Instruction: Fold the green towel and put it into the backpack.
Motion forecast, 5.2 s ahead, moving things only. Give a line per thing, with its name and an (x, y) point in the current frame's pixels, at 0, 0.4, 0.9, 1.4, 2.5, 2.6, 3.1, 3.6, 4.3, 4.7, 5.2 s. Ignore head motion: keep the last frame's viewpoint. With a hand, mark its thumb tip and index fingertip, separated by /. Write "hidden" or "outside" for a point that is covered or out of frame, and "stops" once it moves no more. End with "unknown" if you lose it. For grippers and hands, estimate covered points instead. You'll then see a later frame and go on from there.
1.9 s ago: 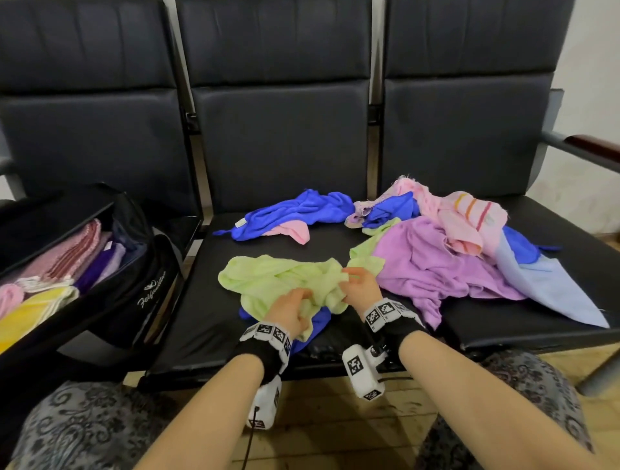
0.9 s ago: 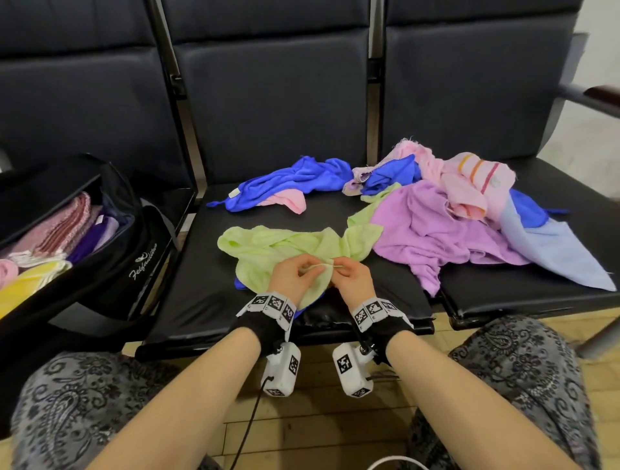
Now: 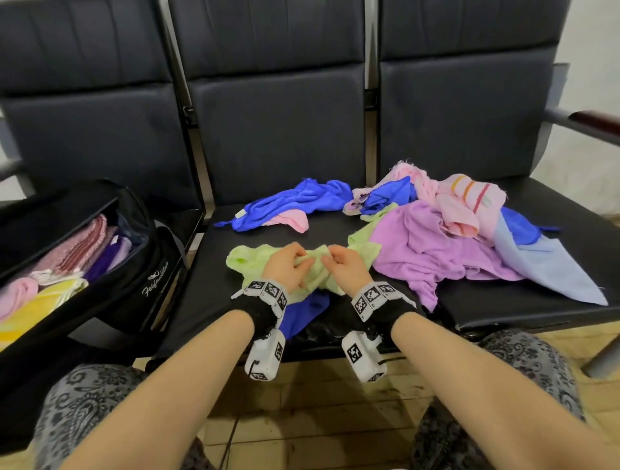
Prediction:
light green towel: (312, 271) (307, 217) (315, 195) (286, 162) (318, 252) (319, 255) (289, 237) (266, 239) (270, 176) (269, 162) (268, 253)
left hand: (313, 257)/(305, 261) (290, 238)/(271, 247) (184, 207)/(182, 211) (130, 43)/(127, 53) (309, 172)/(304, 165) (304, 169)/(305, 164) (229, 119)/(233, 120) (143, 128)/(144, 127) (97, 88)/(104, 81) (118, 87)/(122, 86) (147, 203)/(152, 206)
right hand: (323, 259)/(326, 268) (328, 114)/(328, 130) (401, 64)/(396, 81) (448, 12)/(447, 32) (318, 173)/(321, 174) (312, 184)/(319, 176) (324, 233)/(326, 229) (347, 212)/(358, 226) (373, 53)/(381, 68) (379, 69)/(382, 80) (363, 196)/(377, 208)

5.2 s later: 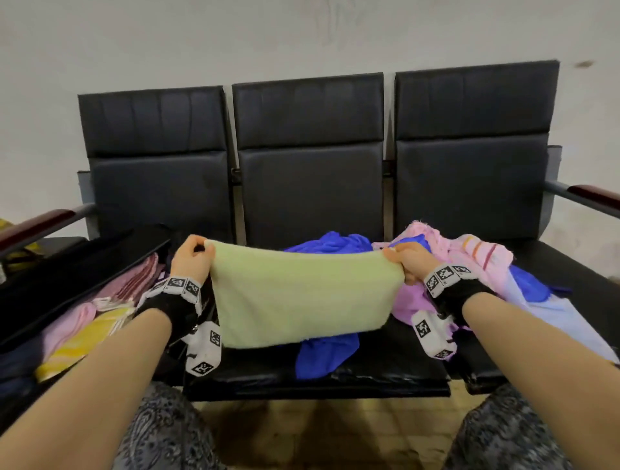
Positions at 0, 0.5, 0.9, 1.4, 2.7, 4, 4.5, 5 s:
light green towel: (302, 293) (311, 350) (306, 343) (305, 337) (303, 267) (306, 268) (313, 332) (303, 334)
left hand: (209, 245)/(212, 248) (235, 336)/(230, 337) (236, 315)/(230, 318) (241, 310)/(239, 304) (225, 253)/(228, 250) (228, 273)/(237, 264) (251, 350)/(238, 347) (231, 322)/(217, 326)
right hand: (384, 249)/(396, 259) (378, 317)/(385, 315) (366, 302)/(373, 304) (359, 300)/(357, 299) (389, 232)/(373, 231) (387, 249)/(383, 257) (382, 349)/(390, 342) (367, 356)/(372, 351)

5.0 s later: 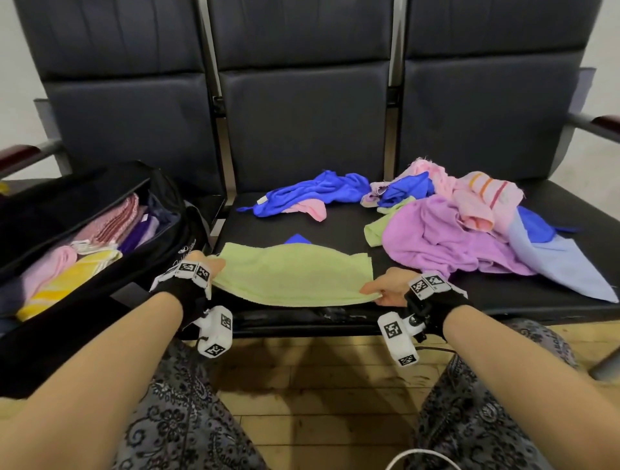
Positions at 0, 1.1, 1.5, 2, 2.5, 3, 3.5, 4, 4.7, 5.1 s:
light green towel: (295, 275) (334, 260) (335, 274) (319, 212) (318, 277) (316, 281) (316, 278) (310, 266) (319, 264) (320, 268)
left hand: (220, 264)/(205, 268) (372, 282)/(369, 286) (311, 273)/(286, 278) (297, 192)/(297, 196) (291, 282)/(291, 290) (283, 299)/(302, 292) (294, 290)/(290, 279) (291, 279)/(282, 278) (294, 255)/(288, 261) (290, 255)/(278, 268)
right hand: (361, 297)/(366, 292) (367, 283)/(362, 285) (367, 280)/(372, 265) (354, 194)/(344, 189) (354, 283)/(344, 281) (370, 305)/(342, 276) (362, 305)/(347, 279) (337, 282)/(336, 262) (347, 247)/(351, 254) (345, 254)/(356, 256)

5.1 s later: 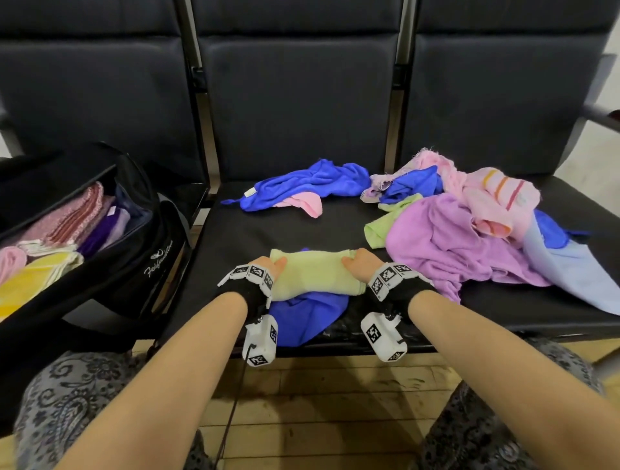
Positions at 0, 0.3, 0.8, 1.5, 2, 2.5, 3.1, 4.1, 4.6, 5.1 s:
light green towel: (316, 273) (303, 275) (301, 274) (304, 268) (329, 244) (324, 250) (268, 197) (2, 199) (95, 225) (123, 236)
left hand: (283, 258)/(269, 272) (284, 259)/(269, 271) (285, 263)/(267, 255) (299, 251)/(290, 271) (343, 218)/(318, 202) (314, 178)/(316, 180) (288, 236)/(275, 216) outside (88, 237)/(73, 225) (100, 260)/(94, 246)
right hand: (345, 258)/(356, 259) (310, 261)/(299, 250) (314, 271)/(309, 263) (317, 261)/(316, 256) (329, 219)/(343, 224) (302, 211)/(305, 206) (258, 117)/(268, 135) (26, 154)/(41, 157) (95, 199)/(90, 179) (126, 198)/(130, 191)

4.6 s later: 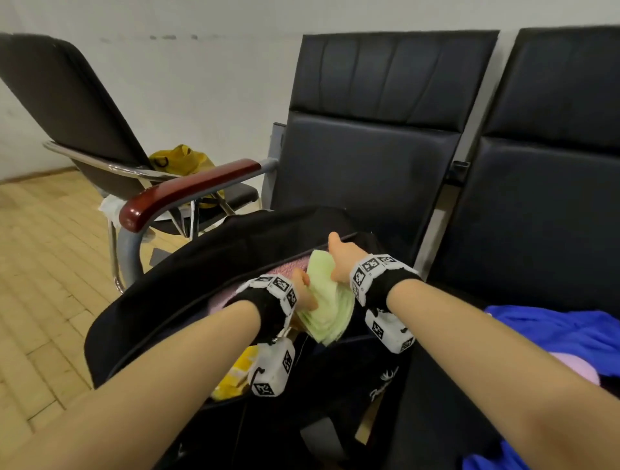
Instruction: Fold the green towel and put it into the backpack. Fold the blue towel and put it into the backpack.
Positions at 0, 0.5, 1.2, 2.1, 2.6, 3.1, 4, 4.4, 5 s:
light green towel: (325, 298) (336, 312) (340, 310) (350, 296) stops
blue towel: (499, 459) (499, 459) (499, 459) (499, 459) (499, 459) outside outside outside outside
left hand: (314, 306)/(302, 283) (308, 327)/(306, 307) (322, 324)/(349, 301) (408, 225)/(411, 220) (589, 450)/(590, 436) outside outside outside outside
right hand: (336, 273)/(337, 249) (354, 275)/(356, 266) (339, 281)/(351, 275) (535, 307)/(522, 298) outside outside outside outside outside

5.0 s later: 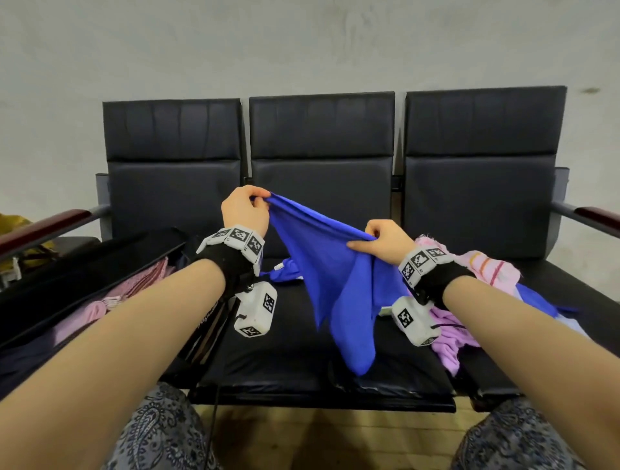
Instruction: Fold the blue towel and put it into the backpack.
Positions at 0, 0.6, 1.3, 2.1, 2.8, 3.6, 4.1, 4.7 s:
blue towel: (344, 276) (324, 283) (308, 293) (324, 330) (321, 336) (319, 335) (322, 332) (340, 304)
left hand: (253, 198)/(268, 196) (239, 209)/(254, 206) (234, 249)/(238, 244) (287, 297)/(278, 298) (310, 332)/(301, 351) (331, 348)/(331, 342) (318, 340)/(329, 331) (319, 280)/(335, 271)
right hand: (352, 245)/(372, 242) (388, 247)/(389, 244) (369, 268)/(365, 263) (363, 291)/(367, 296) (328, 346)/(347, 352) (338, 333)/(328, 348) (337, 346)/(348, 349) (344, 247)/(331, 247)

